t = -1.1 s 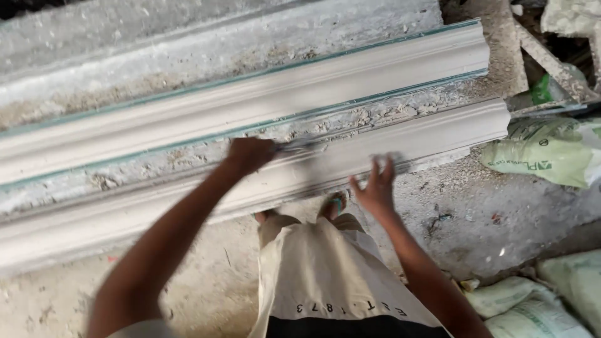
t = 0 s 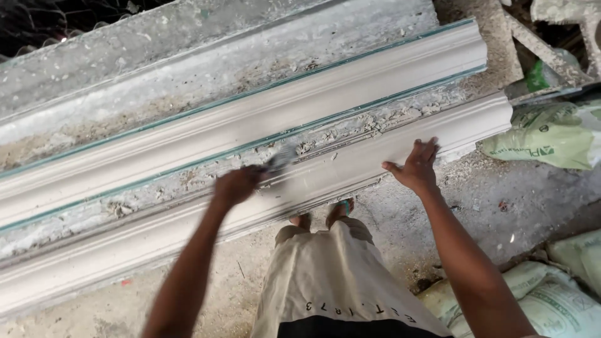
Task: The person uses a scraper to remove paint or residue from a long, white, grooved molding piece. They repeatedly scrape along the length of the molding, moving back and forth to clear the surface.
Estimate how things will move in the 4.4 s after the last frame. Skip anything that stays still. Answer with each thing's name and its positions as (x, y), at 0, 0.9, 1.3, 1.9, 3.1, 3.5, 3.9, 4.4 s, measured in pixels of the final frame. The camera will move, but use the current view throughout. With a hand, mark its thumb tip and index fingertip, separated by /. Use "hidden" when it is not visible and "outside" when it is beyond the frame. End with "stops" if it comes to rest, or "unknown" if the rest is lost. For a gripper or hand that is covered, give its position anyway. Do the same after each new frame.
metal hand scraper: (277, 161) (374, 148) (384, 137) (382, 147) (479, 112) (488, 107) (488, 112) (509, 96)
left hand: (264, 176)/(263, 171) (355, 157)/(351, 157) (369, 145)/(359, 146) (367, 155)/(360, 159) (463, 114)/(458, 114) (470, 113)/(467, 114) (471, 113)/(467, 115) (487, 109)/(483, 107)
right hand: (383, 166)/(420, 139) (393, 171)/(428, 143) (395, 168)/(430, 141) (397, 169)/(432, 143) (511, 146)/(523, 132) (503, 152)/(521, 134) (500, 153)/(519, 132) (496, 150)/(509, 131)

